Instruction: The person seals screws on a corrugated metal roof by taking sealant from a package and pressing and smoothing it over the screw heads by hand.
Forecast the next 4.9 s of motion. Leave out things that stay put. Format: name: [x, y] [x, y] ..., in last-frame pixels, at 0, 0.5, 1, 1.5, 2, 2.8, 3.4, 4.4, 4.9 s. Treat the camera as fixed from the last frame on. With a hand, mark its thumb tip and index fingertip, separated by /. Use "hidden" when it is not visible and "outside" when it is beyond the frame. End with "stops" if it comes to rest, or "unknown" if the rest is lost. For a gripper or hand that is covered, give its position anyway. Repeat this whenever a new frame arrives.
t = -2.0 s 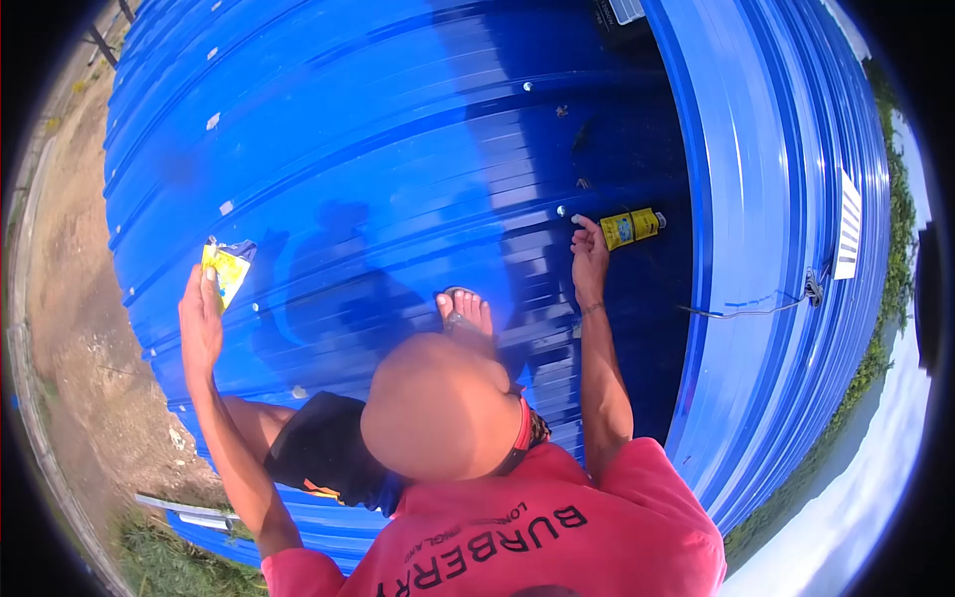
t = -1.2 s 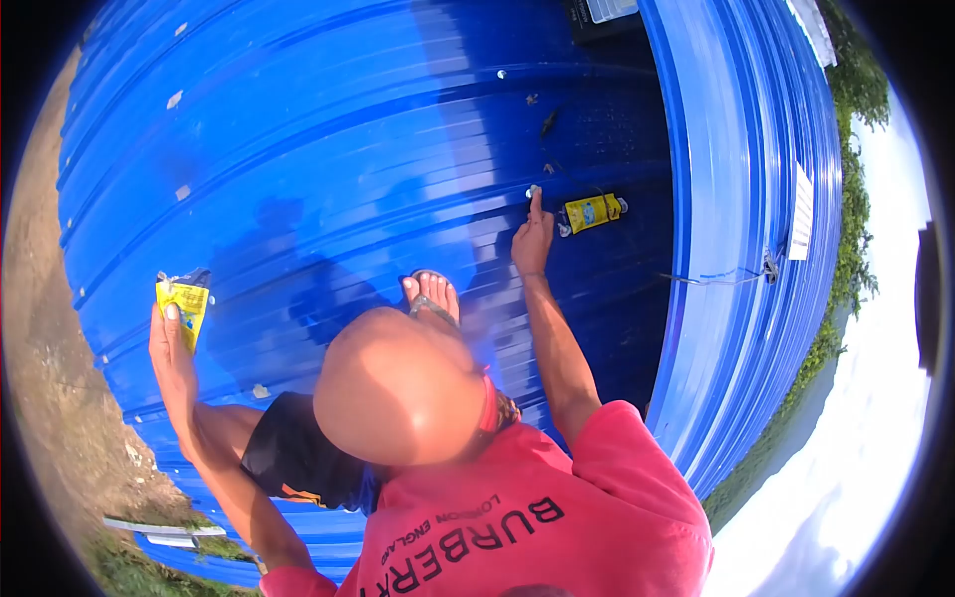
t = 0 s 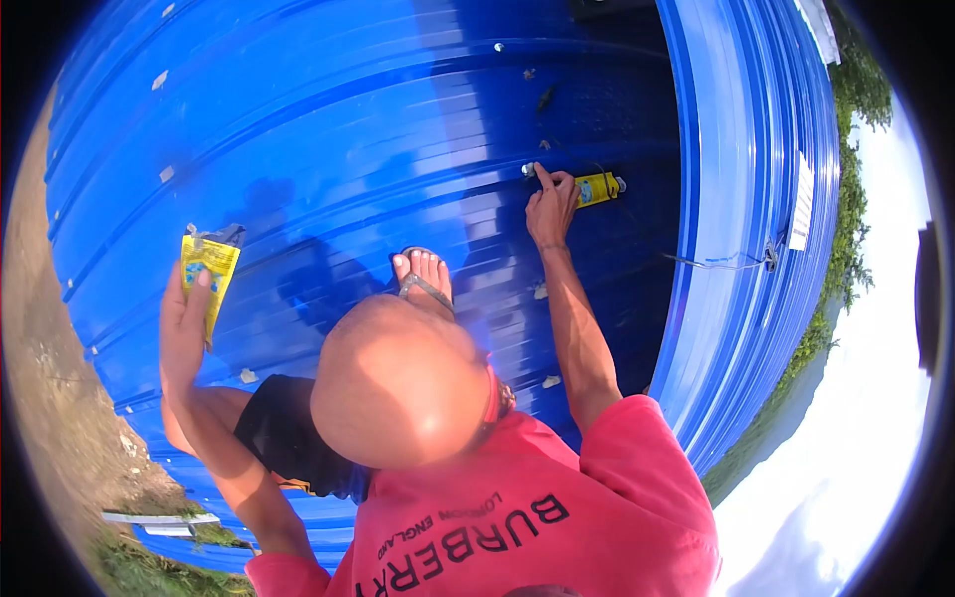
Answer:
torn-open yellow sealant pouch: [209, 275] [210, 285] [193, 289] [188, 295] [194, 296] [199, 296] stops
left hand: [200, 270]/[204, 251] [200, 278]/[204, 260] [184, 284]/[190, 264] [179, 293]/[186, 270] [186, 294]/[193, 270] [190, 294]/[197, 270] [191, 298]/[198, 274] stops
right hand: [539, 192]/[537, 166] [529, 189]/[523, 162] [536, 201]/[531, 166] [519, 216]/[534, 175] [525, 199]/[534, 163] [523, 195]/[522, 157] [533, 224]/[530, 178] [512, 219]/[527, 174] [502, 220]/[527, 177]

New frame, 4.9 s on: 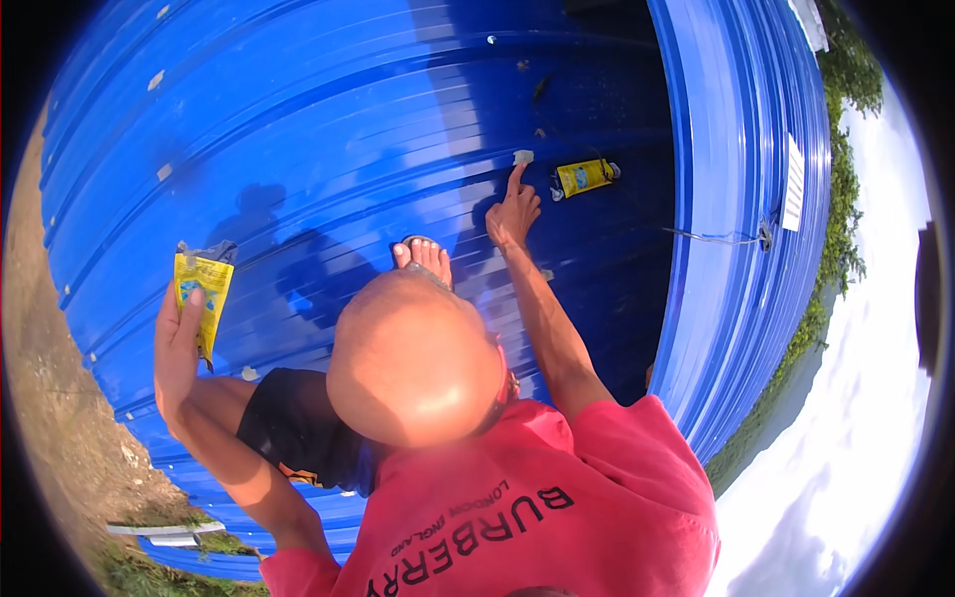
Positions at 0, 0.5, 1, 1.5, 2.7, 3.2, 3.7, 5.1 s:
torn-open yellow sealant pouch: [203, 293] [198, 292] [71, 311] hidden [104, 309] [107, 357] [115, 404] [134, 412]
flat yellow sealant pouch: [583, 176] [583, 176] [586, 174] [560, 200] [352, 134] stops
left hand: [195, 290]/[199, 267] [189, 289]/[194, 265] [81, 312]/[69, 293] unknown
right hand: [500, 207]/[524, 165] [485, 215]/[515, 173] [576, 177]/[613, 201] [566, 255]/[604, 252] [107, 347]/[67, 213] [110, 369]/[64, 301] [116, 400]/[72, 342] [130, 389]/[117, 398]

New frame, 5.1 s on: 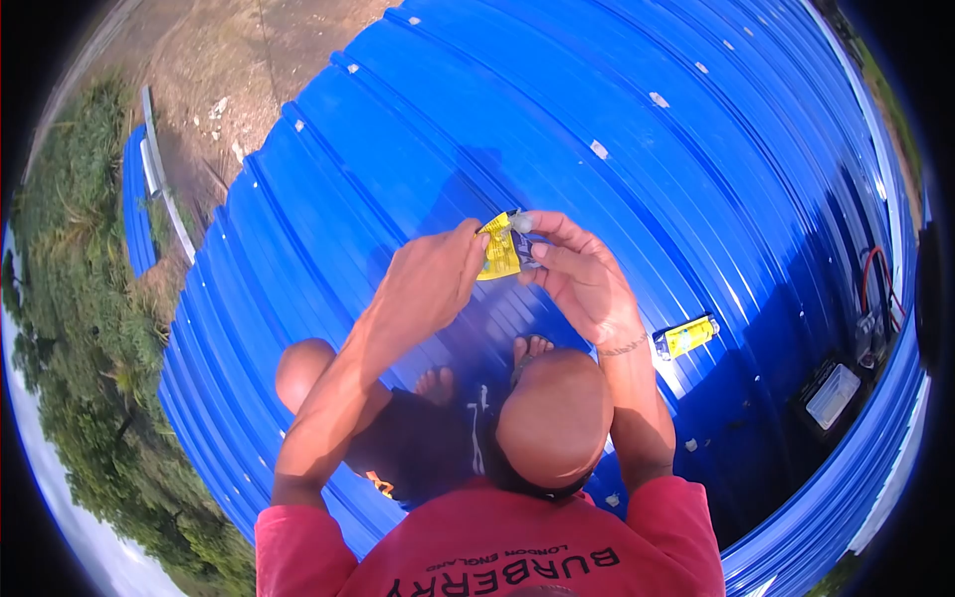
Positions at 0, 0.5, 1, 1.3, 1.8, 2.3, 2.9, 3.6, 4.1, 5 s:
torn-open yellow sealant pouch: [500, 248] [367, 224] [387, 274] [392, 274] [391, 276] [377, 287] [383, 290] [363, 301] stops
left hand: [481, 238]/[468, 247] [348, 220]/[339, 236] [366, 276]/[355, 281] [372, 271]/[363, 279] [369, 275]/[363, 279] [356, 287]/[349, 290] [361, 289]/[352, 293] [341, 297]/[339, 297] [340, 298]/[336, 296] [346, 294]/[343, 291]
right hand: [535, 248]/[519, 224] [574, 228]/[558, 207] [534, 226]/[514, 208] [540, 233]/[521, 212] [522, 243]/[524, 215] [535, 234]/[524, 209] [522, 235]/[513, 209] [526, 230]/[515, 207] [514, 253]/[525, 215] [520, 245]/[510, 213]

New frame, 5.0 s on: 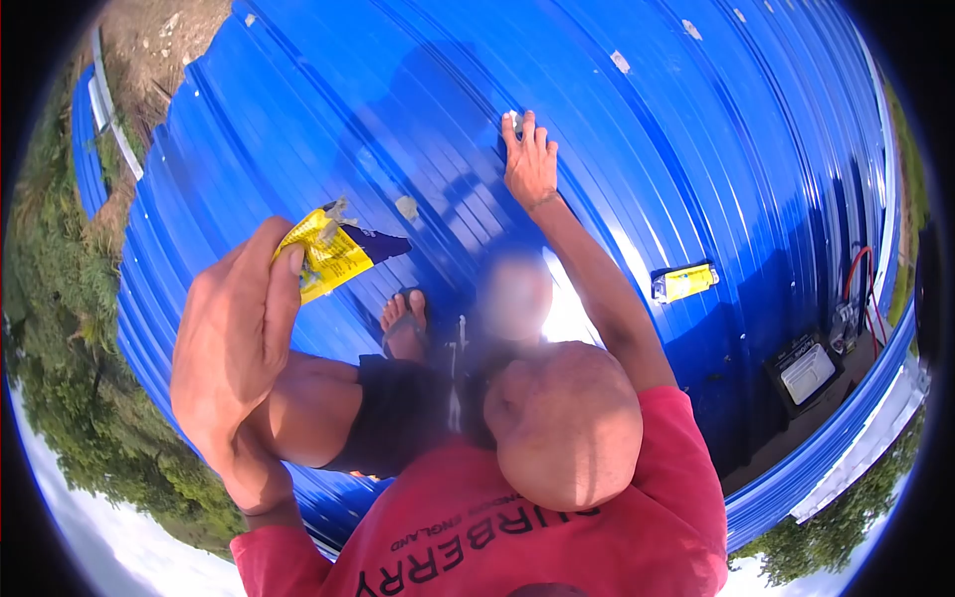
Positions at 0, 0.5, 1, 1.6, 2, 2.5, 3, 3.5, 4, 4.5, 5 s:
torn-open yellow sealant pouch: [328, 254] [327, 261] [323, 259] [326, 260] [326, 258] [320, 258] [278, 145] hidden outside [886, 148] [806, 196]
flat yellow sealant pouch: [686, 282] [686, 282] [686, 282] [686, 282] [686, 282] [686, 282] [686, 282] [661, 285] [688, 281] [773, 106] [773, 106]
left hand: [289, 250]/[284, 241] [288, 257]/[283, 250] [285, 249]/[281, 250] [286, 251]/[283, 254] [288, 252]/[278, 252] [279, 253]/[272, 248] [251, 169]/[254, 140] unknown
right hand: [515, 154]/[507, 116] [526, 152]/[514, 117] [509, 166]/[523, 123] [523, 166]/[519, 125] [525, 168]/[526, 124] [531, 168]/[529, 127] [594, 168]/[633, 129] [705, 256]/[752, 263] [697, 304]/[741, 326] unknown

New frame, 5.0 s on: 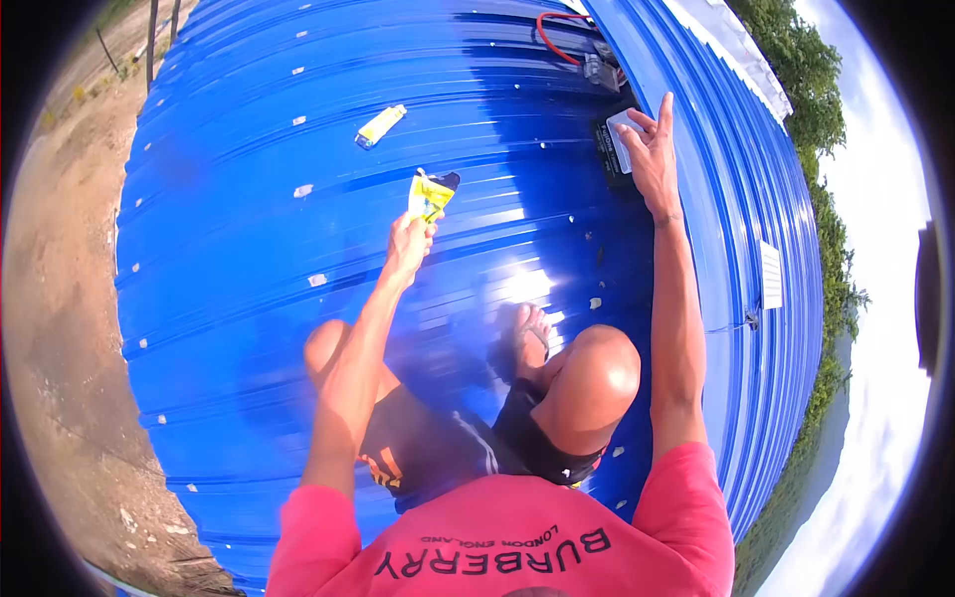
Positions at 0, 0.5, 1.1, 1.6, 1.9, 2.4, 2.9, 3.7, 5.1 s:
torn-open yellow sealant pouch: [430, 199] [448, 193] [528, 176] [562, 183] [565, 189] [567, 188] [564, 189] [512, 193] [522, 199]
left hand: [423, 221]/[438, 218] [432, 199]/[435, 210] [518, 183]/[515, 186] [559, 176]/[553, 181] [562, 181]/[555, 187] [562, 180]/[558, 184] [557, 183]/[557, 182] [513, 184]/[503, 189] [523, 190]/[513, 197]
right hand: [624, 127]/[673, 100] [531, 214]/[551, 195] [540, 174]/[552, 150] [573, 184]/[568, 168] [578, 189]/[575, 174] [581, 192]/[572, 183] [577, 194]/[570, 183] [581, 232]/[575, 217] [561, 242]/[577, 222]

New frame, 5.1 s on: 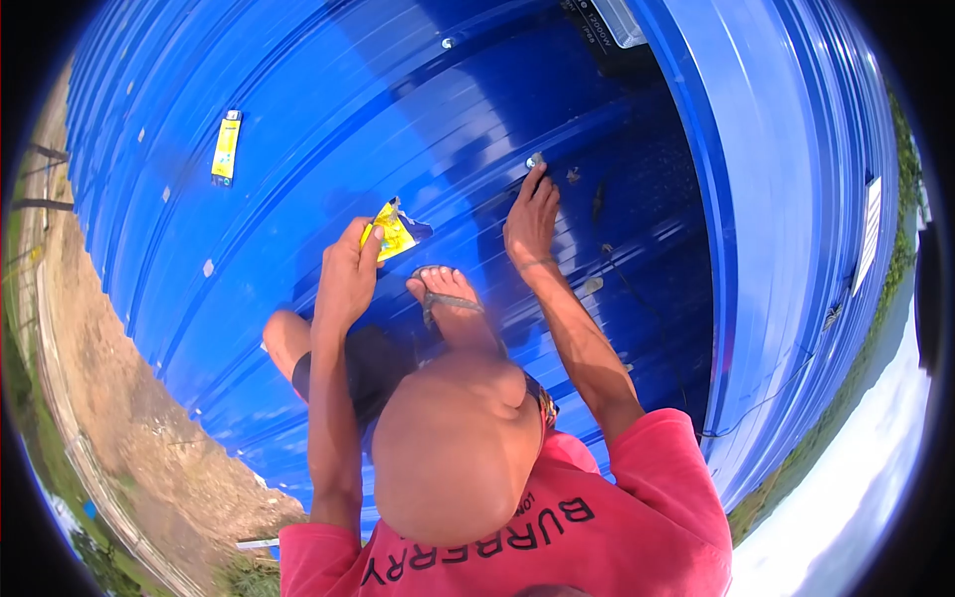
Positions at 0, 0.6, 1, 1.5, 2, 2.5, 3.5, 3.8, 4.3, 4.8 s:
left hand: [379, 227]/[379, 227] [389, 227]/[389, 229] [381, 233]/[382, 233] [370, 237]/[374, 240] [367, 240]/[371, 244] [371, 240]/[375, 245] [375, 242]/[377, 244] [375, 245]/[381, 247] stops
right hand: [523, 206]/[544, 167] [550, 201]/[553, 166] [550, 189]/[539, 154] [546, 208]/[533, 170] [549, 183]/[534, 151] [539, 216]/[546, 168] [539, 198]/[537, 154] [550, 210]/[529, 167] [551, 212]/[532, 167] [554, 209]/[543, 164]

